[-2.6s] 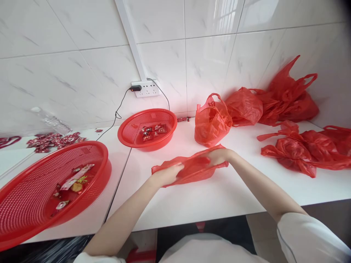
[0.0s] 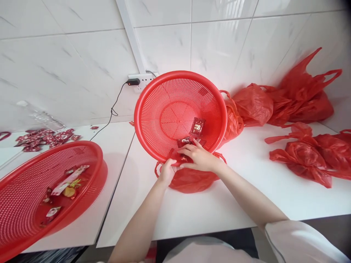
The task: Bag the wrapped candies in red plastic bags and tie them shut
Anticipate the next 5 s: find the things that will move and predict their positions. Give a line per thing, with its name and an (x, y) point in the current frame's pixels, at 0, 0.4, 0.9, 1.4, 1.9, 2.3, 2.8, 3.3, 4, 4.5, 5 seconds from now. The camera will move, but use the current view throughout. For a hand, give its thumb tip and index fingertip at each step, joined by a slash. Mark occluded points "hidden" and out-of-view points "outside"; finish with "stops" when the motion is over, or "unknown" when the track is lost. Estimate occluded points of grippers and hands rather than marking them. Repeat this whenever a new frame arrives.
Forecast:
small red basket: (180, 118) (173, 118) (169, 117) (187, 118) (182, 118) (165, 115) (162, 115) (165, 115) (185, 120) (184, 123) (169, 119)
dark red and gold candy: (185, 155) (193, 143) (192, 177) stops
dark red wrapped candy: hidden hidden hidden hidden (192, 149) (197, 147) (190, 155) (197, 170) stops
red and white wrapped candy: hidden hidden hidden hidden (174, 140) (174, 140) (174, 140) (174, 140) (184, 156) (190, 142) (176, 170)
left hand: (176, 160)/(178, 155) (172, 158)/(175, 155) (172, 157)/(176, 154) (181, 163)/(183, 154) (177, 160)/(181, 153) (169, 156)/(173, 154) (167, 155)/(173, 153) (170, 157)/(174, 155) (178, 161)/(182, 154) (175, 159)/(179, 155) (169, 156)/(173, 155)
right hand: (181, 166)/(177, 154) (191, 147)/(186, 140) (191, 153)/(187, 149) (184, 157)/(184, 140) (191, 156)/(182, 149) (195, 154)/(188, 145) (188, 160)/(181, 156) (195, 150)/(191, 149) (187, 170)/(179, 156) (190, 146)/(187, 143) (187, 156)/(183, 158)

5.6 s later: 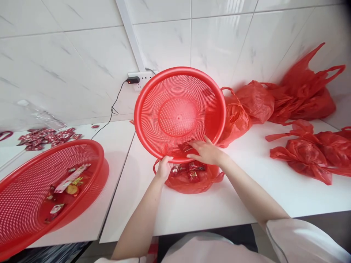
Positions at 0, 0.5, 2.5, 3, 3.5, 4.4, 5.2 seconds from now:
small red basket: (180, 115) (166, 114) hidden (153, 126) stops
large red basket: (48, 191) (48, 191) (19, 212) (27, 231) (33, 203) stops
square red and white candy packet: (187, 146) (192, 153) hidden (190, 175) (190, 175) hidden hidden
right hand: (188, 156)/(187, 142) (193, 156)/(199, 159) (160, 186)/(152, 184) (98, 205)/(102, 206) (103, 205)/(102, 197) (245, 146)/(246, 135) (199, 141)/(190, 134)

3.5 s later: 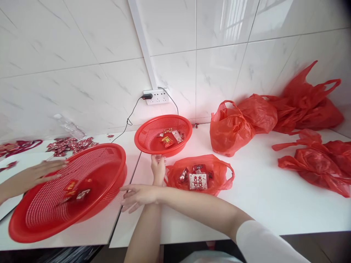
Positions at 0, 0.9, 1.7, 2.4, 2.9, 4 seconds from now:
red plastic bag: (199, 175) (202, 176) (205, 174) (204, 168) (208, 166) (207, 172)
left hand: (163, 157)/(160, 156) (156, 158)/(157, 150) (194, 139)/(194, 147) (188, 137)/(200, 138) (204, 157)/(208, 162) (182, 157)/(185, 154)
right hand: (119, 203)/(119, 196) (248, 152)/(250, 142) (206, 146)/(197, 140) (214, 158)/(213, 160) (204, 138)/(195, 142) (205, 178)/(199, 162)

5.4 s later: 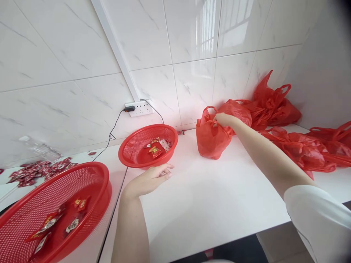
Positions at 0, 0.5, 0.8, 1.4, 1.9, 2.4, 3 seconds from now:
bunch of red plastic bags: (214, 123) (201, 115) (181, 144) (211, 106) (203, 118) stops
red plastic bag: hidden hidden (188, 197) (188, 197) (181, 210) (181, 196) (203, 180)
left hand: (172, 174)/(175, 170) (178, 157)/(171, 142) (177, 150)/(172, 141) (168, 159)/(167, 153) (180, 202)/(181, 194) (161, 180)/(169, 184) (164, 189)/(167, 184)
right hand: (212, 118)/(213, 119) (206, 111)/(212, 117) (193, 153)/(203, 155) (224, 109)/(221, 107) (190, 175)/(186, 173) (184, 181)/(179, 181) (215, 157)/(212, 162)

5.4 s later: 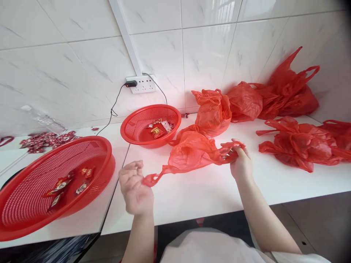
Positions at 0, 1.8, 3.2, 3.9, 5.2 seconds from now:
small red basket: (151, 126) (151, 126) (147, 108) (184, 114) (158, 112)
red plastic bag: (191, 156) (188, 171) (185, 165) stops
red and gold snack packet: (156, 131) (156, 131) (156, 131) (182, 137) (186, 137)
left hand: (136, 181)/(136, 169) (176, 175)/(171, 173) (158, 147)/(159, 147) (177, 155)/(181, 150) (162, 149)/(165, 147)

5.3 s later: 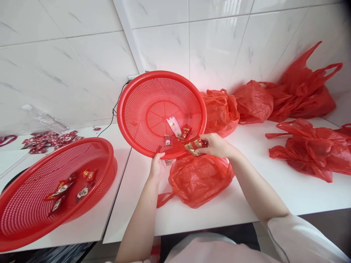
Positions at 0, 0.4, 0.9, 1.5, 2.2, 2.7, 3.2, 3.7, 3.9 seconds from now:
small red basket: (162, 115) (169, 114) (180, 120) (175, 120) (186, 117) (192, 117) (189, 116) (165, 115) (160, 114)
red and gold snack packet: (196, 145) (199, 172) (199, 172) (199, 172) (199, 172) (199, 172) (199, 172) (199, 172) hidden
small red wrapped candies: (185, 134) (185, 134) (190, 155) (192, 158) (185, 182) stops
pink and white candy packet: (174, 126) (174, 126) (174, 126) (174, 126) (190, 132) (181, 140) (184, 153) (192, 162) (199, 172)
left hand: (166, 153)/(169, 151) (170, 155)/(174, 152) (172, 156)/(176, 152) (170, 155)/(175, 151) (175, 158)/(179, 153) (180, 160)/(184, 154) (177, 158)/(181, 152) (165, 153)/(169, 150) (163, 152)/(165, 149)
right hand: (197, 152)/(196, 149) (193, 147)/(189, 144) (195, 161)/(186, 155) (198, 163)/(196, 165) (190, 143)/(188, 133) (179, 159)/(177, 146) (185, 158)/(176, 150) (200, 161)/(193, 159) (199, 154)/(199, 159)

